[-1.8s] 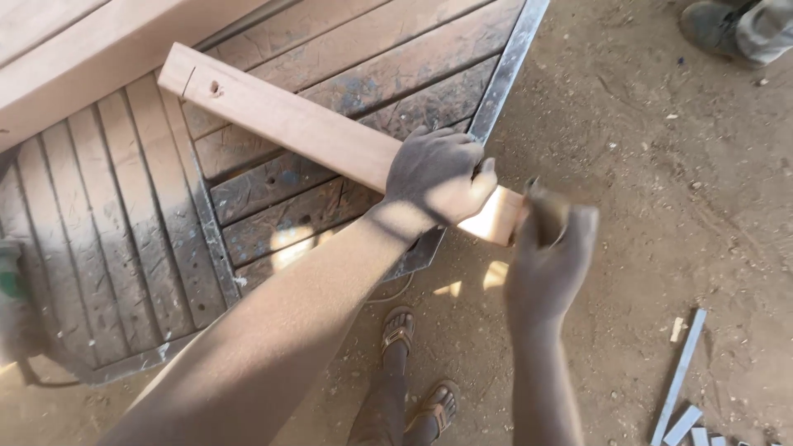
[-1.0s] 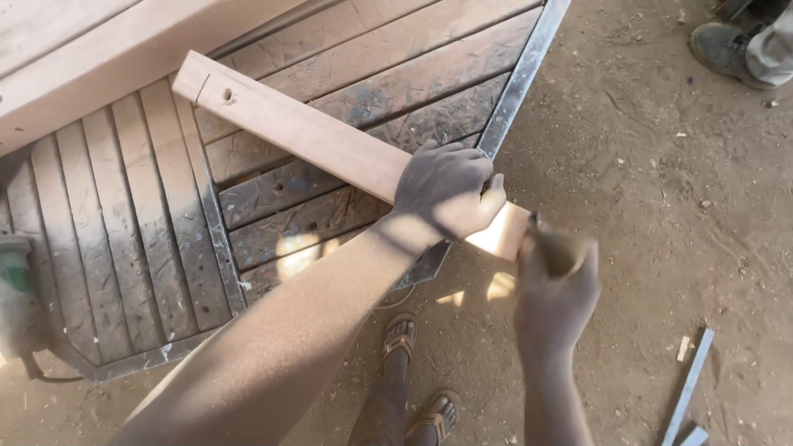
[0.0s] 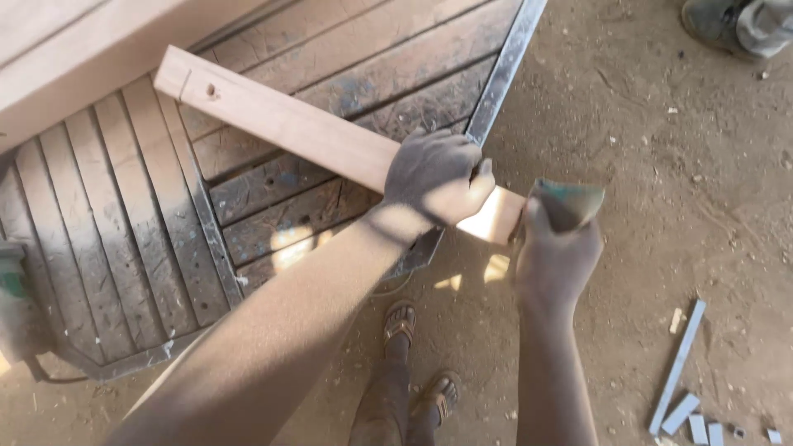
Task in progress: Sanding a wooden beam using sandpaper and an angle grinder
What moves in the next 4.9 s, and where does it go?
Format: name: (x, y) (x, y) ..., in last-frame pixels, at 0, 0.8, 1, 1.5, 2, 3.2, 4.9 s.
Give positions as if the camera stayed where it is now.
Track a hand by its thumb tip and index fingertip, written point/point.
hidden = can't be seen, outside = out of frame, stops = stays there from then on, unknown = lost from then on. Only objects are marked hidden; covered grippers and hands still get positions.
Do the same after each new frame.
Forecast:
short wooden beam with drilled holes: (335, 144) (330, 144) (337, 143) (337, 144) (345, 145) (414, 157) (304, 206)
folded sandpaper: (567, 204) (562, 215) (569, 194) (491, 300) (442, 380) (563, 240) (481, 364)
left hand: (490, 168)/(472, 178) (486, 168)/(471, 175) (491, 171)/(475, 178) (484, 171)/(465, 182) (499, 267)/(500, 199) (541, 177)/(505, 190) (324, 202)/(251, 198)
right hand: (527, 226)/(539, 215) (527, 222)/(539, 212) (530, 205)/(544, 197) (464, 294)/(468, 305) (426, 378)/(426, 384) (551, 223)/(553, 231) (463, 359)/(453, 327)

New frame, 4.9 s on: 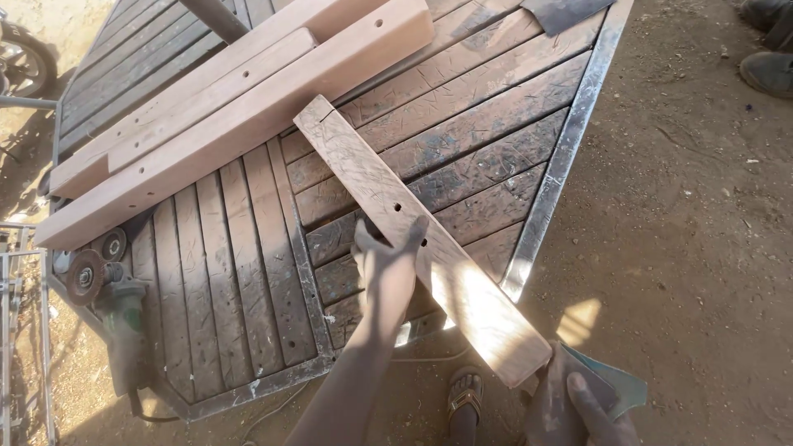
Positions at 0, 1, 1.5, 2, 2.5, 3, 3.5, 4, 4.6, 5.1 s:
short wooden beam with drilled holes: (406, 228) (494, 208) (497, 205) (502, 203) (504, 194) (508, 195) (499, 201) (497, 199) (506, 203) (526, 211)
folded sandpaper: (601, 387) (662, 382) (628, 305) (618, 330) (616, 335) (636, 308) (628, 302) (608, 324) (633, 318) (617, 334)
left hand: (430, 219)/(357, 224) (630, 271)/(603, 256) (640, 230)/(587, 242) (636, 229)/(586, 241) (635, 226)/(591, 239) (639, 225)/(594, 239) (634, 225)/(587, 239) (629, 227)/(584, 239) (633, 238)/(588, 243) (633, 234)/(592, 242)
right hand: (581, 378)/(560, 349) (638, 370)/(646, 365) (622, 305)/(629, 280) (607, 314)/(617, 289) (600, 328)/(618, 299) (614, 308)/(611, 299) (612, 301)/(609, 308) (599, 313)/(593, 308) (625, 306)/(616, 304) (606, 326)/(612, 305)

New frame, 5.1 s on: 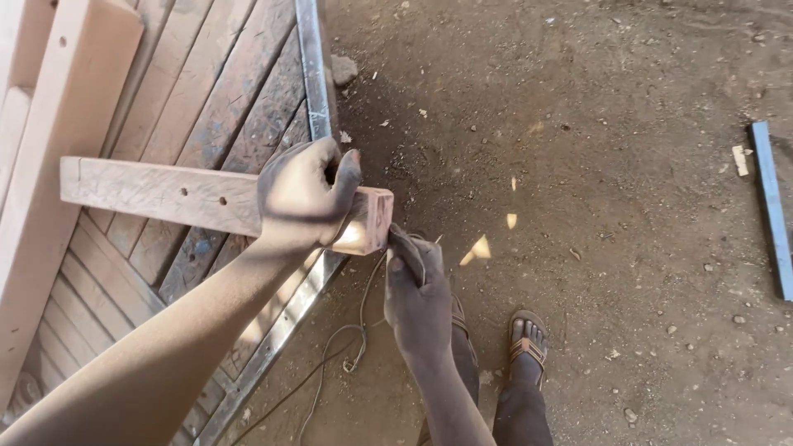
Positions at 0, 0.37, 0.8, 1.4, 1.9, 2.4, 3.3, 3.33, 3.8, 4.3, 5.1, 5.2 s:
short wooden beam with drilled holes: (221, 201) (216, 204) (218, 192) (201, 197) (196, 202) (205, 209) (213, 209) (213, 210) (213, 208) (213, 197) (214, 185) (213, 184)
folded sandpaper: (410, 256) (404, 246) (407, 201) (390, 213) (391, 261) (390, 286) (407, 273) (403, 274) (376, 281) (381, 246) (390, 237) (386, 250)
right hand: (396, 254)/(394, 230) (391, 247)/(389, 218) (392, 215)/(394, 186) (384, 218)/(377, 184) (376, 260)/(376, 261) (380, 271)/(369, 275) (418, 256)/(429, 248) (416, 256)/(427, 245) (399, 234)/(397, 218) (386, 203)/(386, 209) (392, 180)/(395, 202) (391, 188)/(393, 209)

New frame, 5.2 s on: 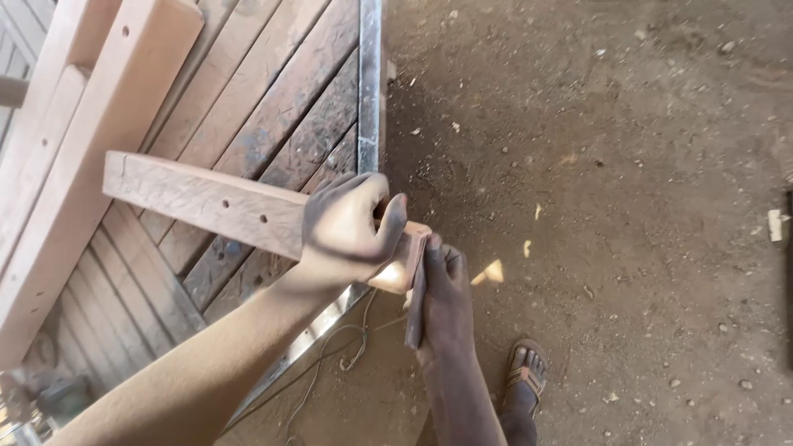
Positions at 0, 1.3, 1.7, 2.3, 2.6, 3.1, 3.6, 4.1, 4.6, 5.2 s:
short wooden beam with drilled holes: (260, 216) (250, 226) (253, 224) (260, 217) (255, 222) (246, 227) (247, 230) (254, 229) (250, 226) (231, 224)
folded sandpaper: (416, 295) (416, 298) (414, 280) (418, 287) (411, 304) (411, 288) (409, 325) (415, 290) (432, 259) (411, 288)
left hand: (406, 202)/(373, 219) (402, 204)/(371, 222) (402, 201)/(373, 219) (403, 201)/(374, 218) (398, 204)/(370, 220) (400, 202)/(373, 219) (397, 205)/(370, 221) (397, 202)/(371, 220) (390, 198)/(367, 221) (375, 192)/(365, 216)
right hand: (430, 234)/(428, 253) (429, 234)/(434, 253) (431, 227)/(443, 237) (425, 238)/(436, 252) (418, 249)/(430, 261) (426, 233)/(436, 247) (423, 260)/(422, 269) (424, 237)/(428, 251) (433, 209)/(442, 221) (415, 227)/(443, 241)

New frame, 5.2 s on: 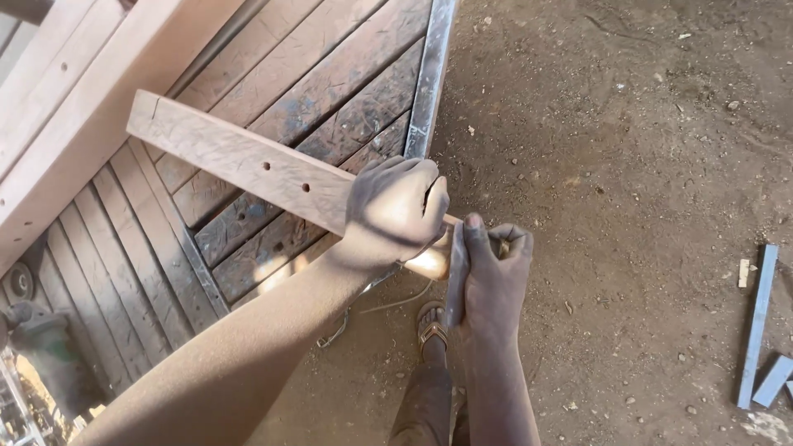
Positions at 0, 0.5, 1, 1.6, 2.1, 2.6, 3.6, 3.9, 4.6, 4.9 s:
short wooden beam with drilled holes: (296, 183) (289, 183) (285, 182) (274, 180) (251, 170) (237, 162) (210, 143) (196, 133) (160, 119) (247, 166)
folded sandpaper: (456, 275) (424, 301) (437, 260) (438, 268) (437, 205) (431, 199) (428, 182) (422, 179) (404, 167) (437, 192)
black smartphone: hidden hidden hidden hidden outside (637, 187) hidden hidden hidden hidden
left hand: (441, 179)/(422, 199) (434, 178)/(424, 195) (445, 184)/(423, 198) (456, 200)/(415, 206) (427, 199)/(421, 193) (414, 246)/(410, 191) (418, 194)/(399, 194) (421, 160)/(403, 185) (387, 251)/(412, 221) (432, 189)/(414, 192)
right hand: (473, 219)/(492, 236) (453, 253)/(476, 260) (467, 224)/(487, 235) (468, 230)/(487, 241) outside (618, 223)/(588, 133) unknown

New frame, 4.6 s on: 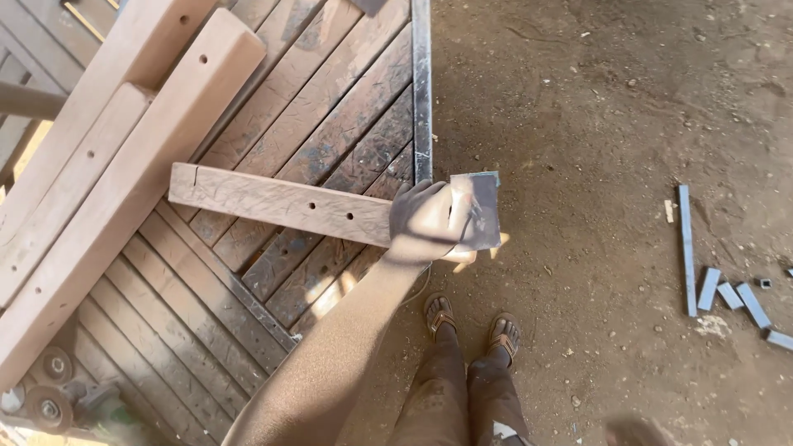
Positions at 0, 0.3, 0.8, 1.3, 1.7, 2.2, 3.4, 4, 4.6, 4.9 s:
short wooden beam with drilled holes: (322, 212) (327, 223) (342, 233) (338, 235) (339, 235) (339, 236) (342, 236) (346, 236) (346, 228) (344, 214)
folded sandpaper: (476, 211) (465, 212) (478, 280) (460, 300) (459, 306) (464, 290) (464, 303) (497, 317) (496, 326) (481, 288)
left hand: (482, 259)/(485, 239) (463, 211)/(446, 215) (452, 192)/(441, 213) (452, 203)/(438, 219) (452, 204)/(440, 218) (453, 207)/(437, 221) (459, 204)/(442, 220) (477, 213)/(448, 223) (484, 269)/(479, 235) (457, 205)/(435, 211)
right hand: (594, 430)/(592, 405) (450, 195)/(483, 168) (482, 257)/(494, 246) (471, 267)/(479, 265) (471, 267)/(479, 269) (477, 254)/(485, 257) (472, 265)/(482, 269) (505, 289)/(495, 292) (502, 298)/(497, 297) (495, 263)/(488, 258)

